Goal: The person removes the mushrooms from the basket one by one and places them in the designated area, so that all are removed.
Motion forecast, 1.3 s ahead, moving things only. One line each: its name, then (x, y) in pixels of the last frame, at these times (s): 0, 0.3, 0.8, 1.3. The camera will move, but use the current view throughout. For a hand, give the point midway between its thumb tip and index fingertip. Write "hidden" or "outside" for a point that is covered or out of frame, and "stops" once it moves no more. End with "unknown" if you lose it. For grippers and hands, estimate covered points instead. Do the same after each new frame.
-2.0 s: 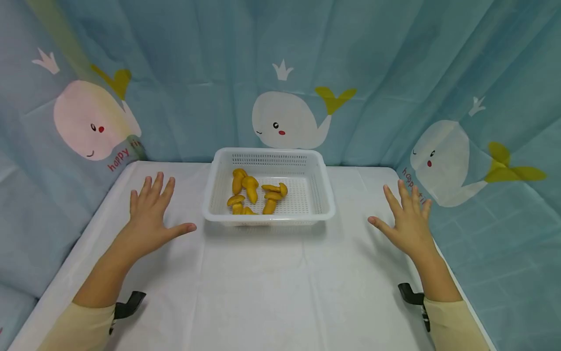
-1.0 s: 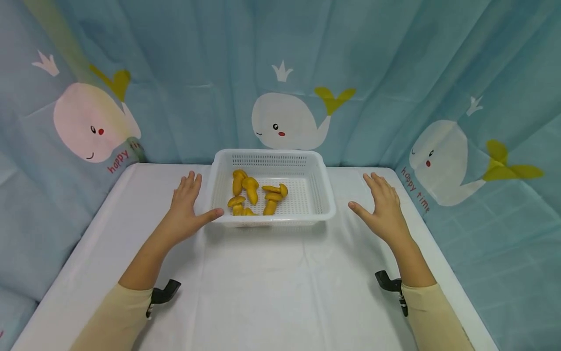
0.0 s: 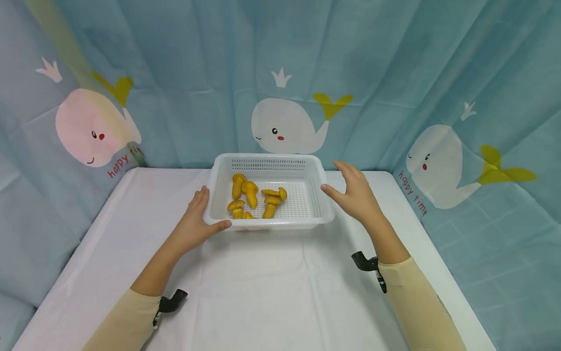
right hand: (323, 174) (309, 164) (282, 150) (269, 160)

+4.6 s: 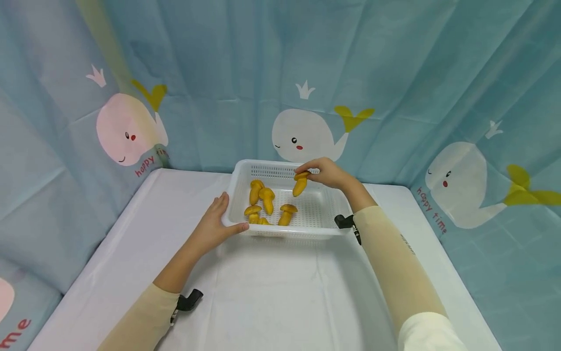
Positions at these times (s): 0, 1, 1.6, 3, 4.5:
yellow mushroom: (301, 183) (349, 183) (359, 192) (354, 206) (354, 204)
right hand: (296, 175) (346, 173) (356, 183) (353, 199) (346, 159)

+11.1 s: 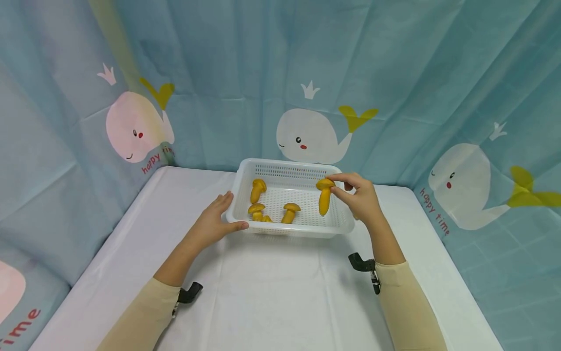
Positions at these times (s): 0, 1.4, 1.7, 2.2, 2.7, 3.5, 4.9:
yellow mushroom: (325, 195) (360, 214) (365, 216) (369, 222) (367, 227) (363, 232) (364, 233)
right hand: (326, 184) (363, 205) (366, 206) (367, 211) (364, 217) (360, 222) (362, 221)

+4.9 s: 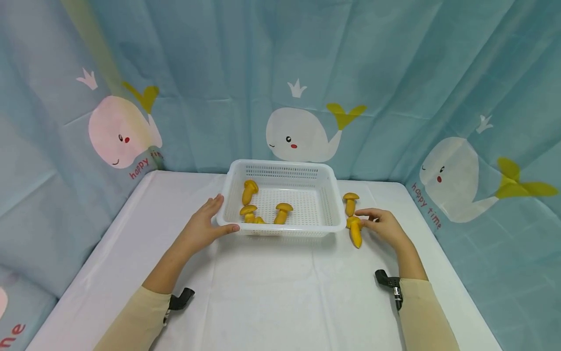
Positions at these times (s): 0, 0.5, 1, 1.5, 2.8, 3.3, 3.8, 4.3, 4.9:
right hand: (354, 218) (357, 206) (350, 193) (338, 184) (292, 188) (280, 191) (275, 197) (275, 203) (277, 208)

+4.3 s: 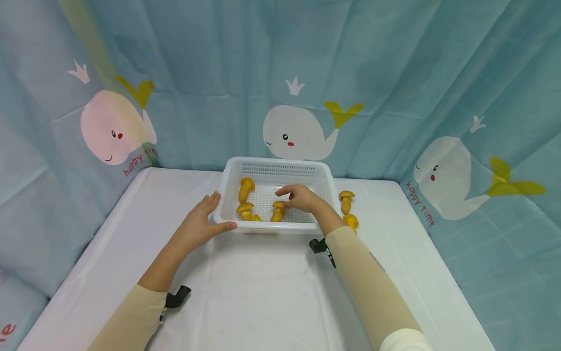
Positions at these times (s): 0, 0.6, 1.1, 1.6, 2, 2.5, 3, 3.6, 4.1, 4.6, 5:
yellow mushroom: (279, 211) (279, 211) (280, 208) (279, 204) (284, 198) (298, 197) (318, 195) (350, 190) (365, 189) (369, 192) (367, 196)
right hand: (272, 201) (274, 206) (273, 202) (272, 195) (277, 190) (292, 188) (312, 186) (345, 181) (361, 181) (364, 185) (363, 189)

